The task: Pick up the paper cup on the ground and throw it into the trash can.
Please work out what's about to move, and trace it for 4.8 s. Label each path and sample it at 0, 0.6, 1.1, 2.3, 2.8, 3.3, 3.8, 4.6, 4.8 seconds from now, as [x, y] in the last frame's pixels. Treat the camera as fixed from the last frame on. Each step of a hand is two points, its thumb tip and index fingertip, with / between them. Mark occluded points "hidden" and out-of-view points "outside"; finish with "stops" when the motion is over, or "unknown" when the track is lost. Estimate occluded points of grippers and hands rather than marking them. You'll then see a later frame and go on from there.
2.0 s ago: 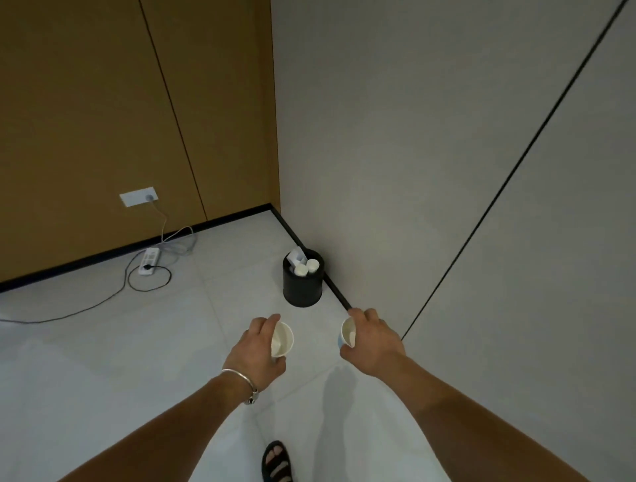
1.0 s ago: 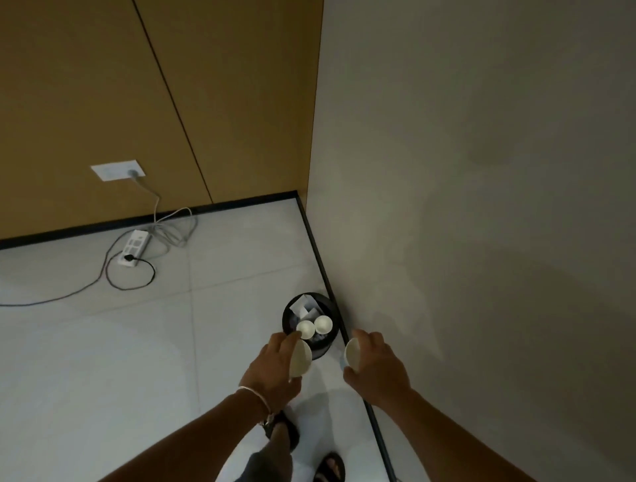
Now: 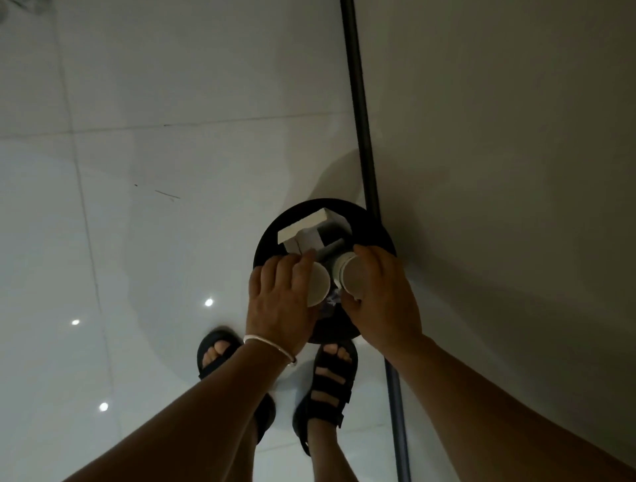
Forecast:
left hand: [321, 307]/[307, 260] [317, 311]/[295, 257] [162, 442]/[88, 296] unknown
right hand: [337, 297]/[357, 248] [334, 311]/[353, 251] [270, 405]/[298, 271] unknown

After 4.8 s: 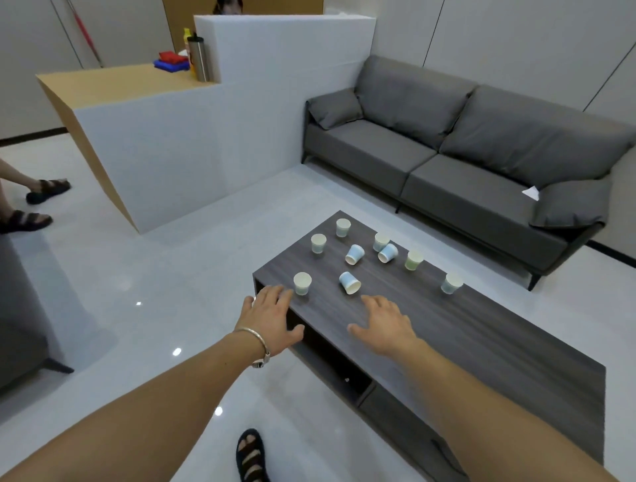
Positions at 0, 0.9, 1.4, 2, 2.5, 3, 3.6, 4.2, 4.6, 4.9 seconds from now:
blue and white paper cup: [349, 283] [349, 283] [343, 277] [305, 240] [256, 254] [293, 221] [398, 354] outside hidden hidden
blue and white paper cup: [302, 283] [302, 283] [302, 283] [302, 283] [299, 285] [313, 239] [397, 423] hidden hidden hidden
left hand: [303, 324]/[291, 289] [323, 244]/[320, 231] [332, 261]/[331, 249] [301, 249]/[302, 239] [255, 260]/[259, 243] [288, 227]/[298, 212] [378, 360]/[426, 342] outside unknown
right hand: [349, 324]/[363, 294] [349, 266]/[362, 258] [340, 281]/[349, 273] [299, 232]/[303, 238] [294, 289]/[301, 278] [309, 241]/[320, 231] [376, 412]/[429, 412] unknown

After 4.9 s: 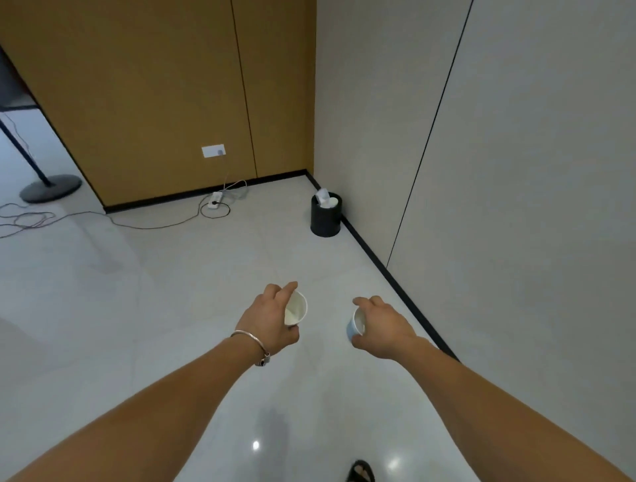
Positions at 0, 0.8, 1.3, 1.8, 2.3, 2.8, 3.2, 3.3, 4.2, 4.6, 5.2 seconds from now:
blue and white paper cup: [294, 308] [320, 175] [339, 142] [327, 141] [328, 187] [329, 203] [327, 204] [326, 206] [317, 168] hidden hidden
blue and white paper cup: [356, 324] [355, 183] [361, 149] [347, 143] [335, 179] [332, 195] [331, 200] [331, 202] [322, 165] hidden hidden
left hand: [298, 324]/[295, 279] [322, 183]/[319, 161] [341, 147]/[338, 132] [331, 143]/[325, 134] [331, 187]/[326, 182] [331, 203]/[326, 198] [329, 205]/[322, 200] [330, 207]/[322, 201] [315, 169]/[305, 165] [299, 142]/[284, 139] [271, 165]/[251, 169]
right hand: [352, 336]/[354, 295] [352, 187]/[355, 170] [360, 151]/[361, 140] [345, 145]/[346, 138] [332, 181]/[334, 175] [331, 198]/[330, 192] [330, 203]/[329, 197] [330, 205]/[329, 198] [319, 167]/[319, 162] [305, 144]/[300, 139] [267, 156]/[248, 150]

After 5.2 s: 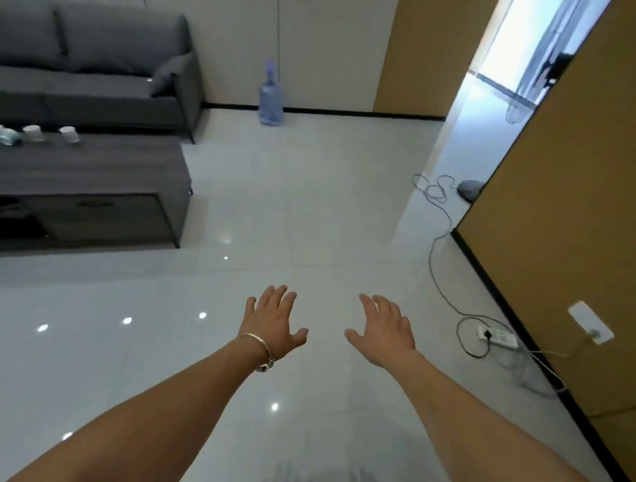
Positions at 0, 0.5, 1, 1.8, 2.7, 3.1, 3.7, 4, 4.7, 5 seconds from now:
blue and white paper cup: [70, 134] [70, 134] [70, 134] [70, 134] [70, 134] [70, 134] [65, 135] [29, 138] outside outside
green and white paper cup: [34, 133] [34, 133] [34, 133] [34, 133] [34, 133] [34, 133] [34, 133] [34, 133] [29, 140] outside
left hand: [306, 326]/[292, 288] [67, 272]/[42, 247] outside outside outside outside [10, 133]/[9, 126] [8, 135]/[7, 130] outside outside
right hand: [346, 326]/[364, 291] [117, 267]/[132, 235] [27, 209]/[32, 188] outside outside [3, 113]/[20, 110] [57, 134]/[64, 127] [19, 133]/[34, 131] [24, 140]/[32, 136] outside/[2, 134]

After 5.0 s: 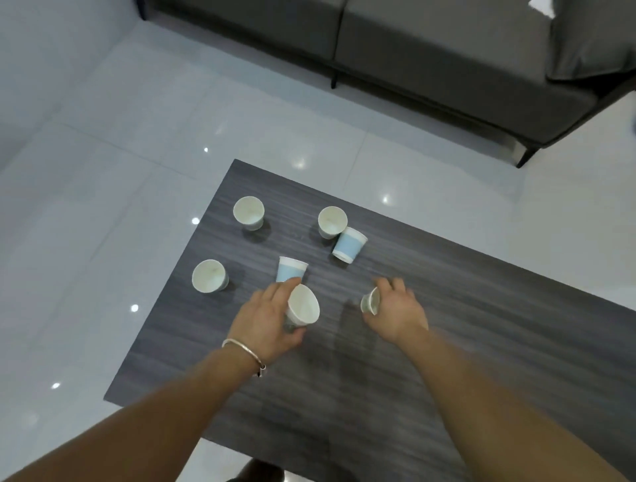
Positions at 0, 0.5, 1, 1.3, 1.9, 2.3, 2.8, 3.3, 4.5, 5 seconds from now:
blue and white paper cup: [301, 306] [481, 405] hidden hidden hidden hidden hidden hidden outside outside
green and white paper cup: [370, 303] outside hidden hidden hidden hidden hidden hidden outside outside
left hand: [303, 327]/[298, 278] [464, 442]/[510, 355] unknown
right hand: [364, 310]/[375, 283] outside/[620, 443] unknown

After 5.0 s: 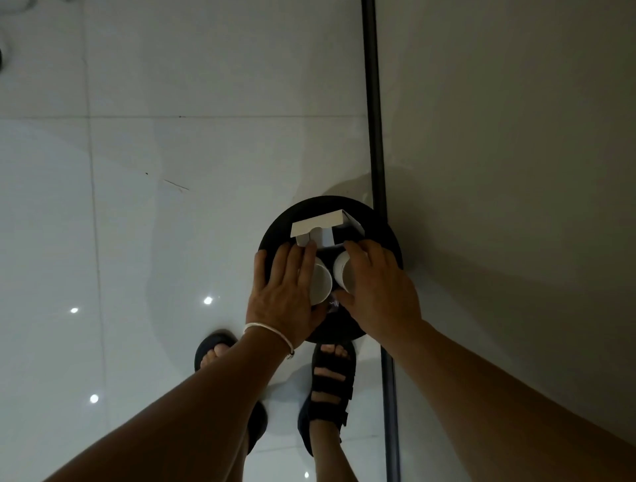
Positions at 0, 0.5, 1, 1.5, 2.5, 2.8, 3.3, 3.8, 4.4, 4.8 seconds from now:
blue and white paper cup: [319, 282] [304, 285] hidden hidden hidden hidden hidden hidden hidden hidden
left hand: [330, 301]/[305, 249] [300, 311]/[270, 231] unknown
right hand: [331, 295]/[347, 242] [329, 298]/[356, 222] unknown

